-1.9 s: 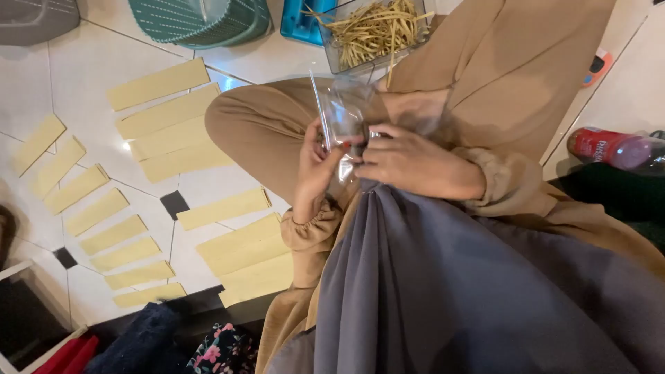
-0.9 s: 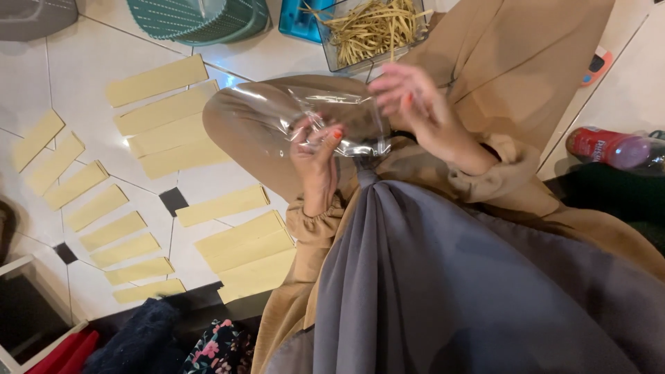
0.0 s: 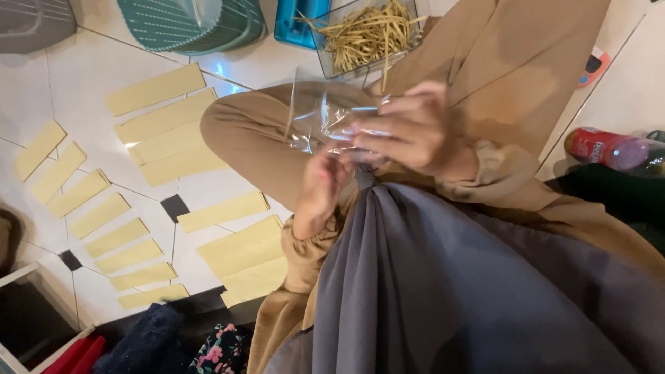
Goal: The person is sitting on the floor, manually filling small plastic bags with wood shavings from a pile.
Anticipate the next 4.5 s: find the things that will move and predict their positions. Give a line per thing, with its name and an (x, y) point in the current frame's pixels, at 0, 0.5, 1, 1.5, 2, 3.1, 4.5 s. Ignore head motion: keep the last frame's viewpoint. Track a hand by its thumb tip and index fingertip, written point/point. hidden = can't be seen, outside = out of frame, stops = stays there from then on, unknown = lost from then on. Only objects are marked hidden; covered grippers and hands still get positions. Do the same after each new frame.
clear plastic bag: (332, 116) (161, 106) (265, 12) (273, 10) (284, 10) (297, 14) (312, 20)
bunch of tan shavings: (367, 36) (367, 36) (369, 43) (377, 47) (381, 43) (368, 36) (368, 31)
left hand: (318, 173)/(362, 141) (218, 92)/(214, 89) (276, 13)/(275, 7) (282, 16)/(279, 8) (282, 13)/(281, 5) (295, 14)/(290, 11) (311, 14)/(300, 1)
right hand: (361, 147)/(360, 140) (387, 39)/(373, 30) (361, 75)/(337, 40) (355, 63)/(336, 55) (356, 66)/(344, 68) (373, 38)/(356, 42) (365, 18)/(327, 30)

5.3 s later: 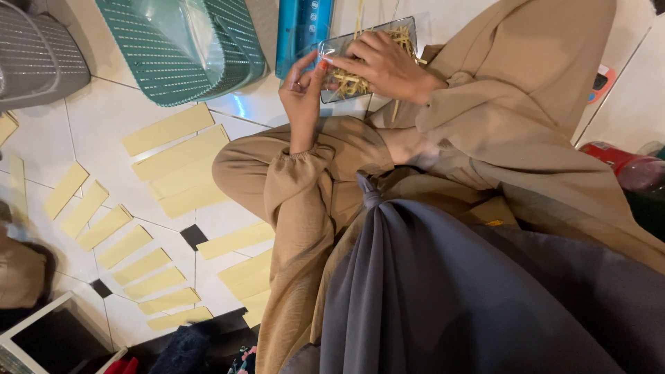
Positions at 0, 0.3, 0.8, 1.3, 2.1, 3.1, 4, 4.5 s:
clear plastic bag: (315, 58) (316, 58) (314, 62) (316, 53) (306, 47) (297, 39) (302, 37) (304, 37)
bunch of tan shavings: (362, 71) (369, 68) (371, 65) (357, 74) (358, 64) (336, 66) (340, 60) (333, 57)
left hand: (322, 67)/(316, 52) (337, 70)/(333, 55) (353, 78)/(340, 68) (333, 81)/(337, 57) (345, 68)/(336, 56) (319, 55)/(324, 51) (317, 43)/(303, 22) (322, 54)/(314, 40)
right hand: (367, 55)/(327, 56) (370, 65)/(342, 57) (371, 75)/(344, 54) (352, 64)/(340, 62) (359, 49)/(363, 33) (341, 74)/(342, 58) (345, 75)/(326, 65) (338, 69)/(321, 59)

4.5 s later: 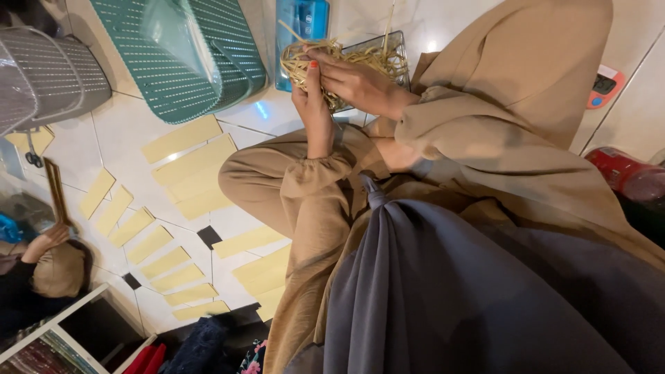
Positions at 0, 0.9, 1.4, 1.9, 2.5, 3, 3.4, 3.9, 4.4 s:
clear plastic bag: (294, 50) (289, 56) (261, 68) (268, 58) (266, 53) (260, 53) (244, 58) (250, 56) (251, 53)
bunch of tan shavings: (322, 69) (320, 70) (293, 75) (300, 68) (293, 59) (289, 57) (277, 67) (290, 66) (283, 61)
left hand: (311, 66)/(305, 51) (322, 63)/(320, 43) (264, 64)/(279, 44) (297, 60)/(306, 48) (312, 69)/(316, 53) (312, 60)/(311, 49) (274, 61)/(270, 43) (281, 60)/(277, 38) (294, 61)/(289, 49)
right hand: (327, 80)/(309, 73) (317, 82)/(296, 64) (318, 111)/(296, 87) (334, 90)/(308, 85) (324, 81)/(310, 79) (319, 96)/(299, 73) (316, 118)/(303, 78) (325, 92)/(321, 50) (322, 90)/(307, 77)

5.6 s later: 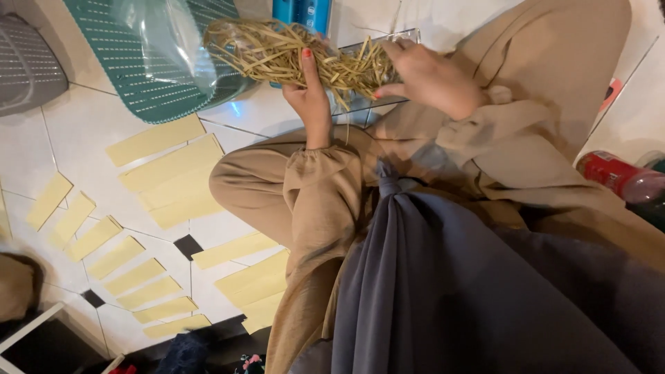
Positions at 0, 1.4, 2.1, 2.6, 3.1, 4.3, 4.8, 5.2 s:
clear plastic bag: (255, 48) (247, 49) (242, 45) (243, 41) (243, 31) (260, 34) (238, 44) (249, 37)
bunch of tan shavings: (291, 58) (280, 55) (286, 58) (279, 58) (264, 40) (275, 44) (264, 58) (268, 49)
left hand: (307, 58)/(301, 93) (295, 53)/(295, 46) (284, 56)/(288, 39) (277, 62)/(291, 41) (313, 60)/(314, 41) (310, 66)/(310, 41) (274, 71)/(297, 47) (298, 67)/(304, 46)
right hand: (378, 99)/(380, 45) (358, 80)/(356, 77) (352, 94)/(327, 76) (347, 106)/(322, 89) (340, 87)/(325, 81) (332, 97)/(323, 77) (332, 107)/(319, 107) (317, 100)/(305, 77)

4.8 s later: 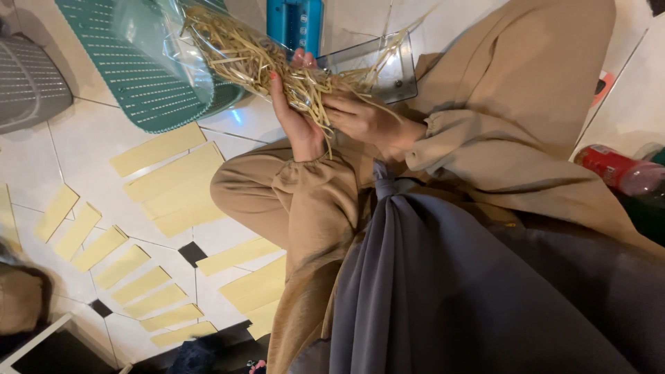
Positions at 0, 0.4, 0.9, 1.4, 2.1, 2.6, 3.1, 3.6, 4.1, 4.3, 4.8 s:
clear plastic bag: (239, 52) (249, 46) (266, 47) (262, 44) (245, 43) (247, 49) (250, 49) (248, 47) (254, 48) (256, 47) (257, 53)
bunch of tan shavings: (265, 64) (268, 56) (277, 52) (274, 50) (264, 53) (266, 59) (269, 55) (268, 53) (271, 54) stops
left hand: (275, 77)/(296, 54) (298, 72)/(303, 52) (324, 73)/(328, 55) (323, 75)/(318, 61) (296, 67)/(284, 52) (298, 71)/(290, 56) (301, 68)/(287, 57) (303, 66)/(294, 55) (303, 67)/(290, 56) stops
right hand: (332, 110)/(319, 111) (317, 104)/(305, 81) (319, 88)/(305, 79) (333, 92)/(316, 76) unknown

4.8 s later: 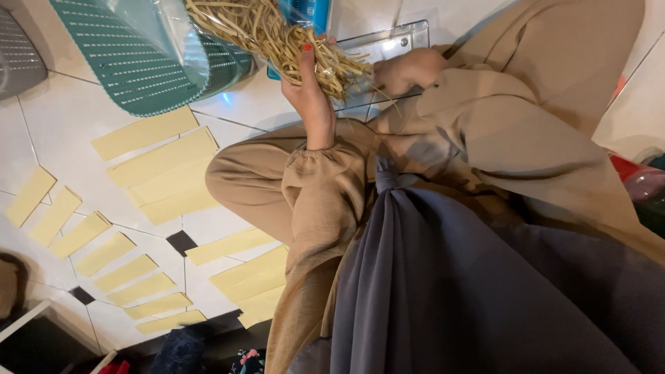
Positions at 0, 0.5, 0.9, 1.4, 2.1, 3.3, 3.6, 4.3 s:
clear plastic bag: (255, 31) (254, 31) (258, 28) (271, 29) (276, 28) (294, 44) (291, 43) (281, 37)
bunch of tan shavings: (272, 37) (272, 39) (276, 35) (282, 37) (283, 31) (289, 42) (282, 39) (277, 34)
left hand: (306, 52)/(288, 35) (307, 51)/(289, 36) (312, 48)/(312, 36) (298, 51)/(310, 32) (331, 50)/(322, 39) (309, 63)/(306, 71) (305, 67)/(302, 53) (318, 68)/(311, 51)
right hand: (365, 97)/(365, 90) (384, 115)/(384, 95) (387, 90)/(381, 84) (346, 104)/(339, 87) (335, 129)/(331, 80) (388, 40)/(376, 41) (382, 45)/(379, 45) (368, 65)/(372, 54)

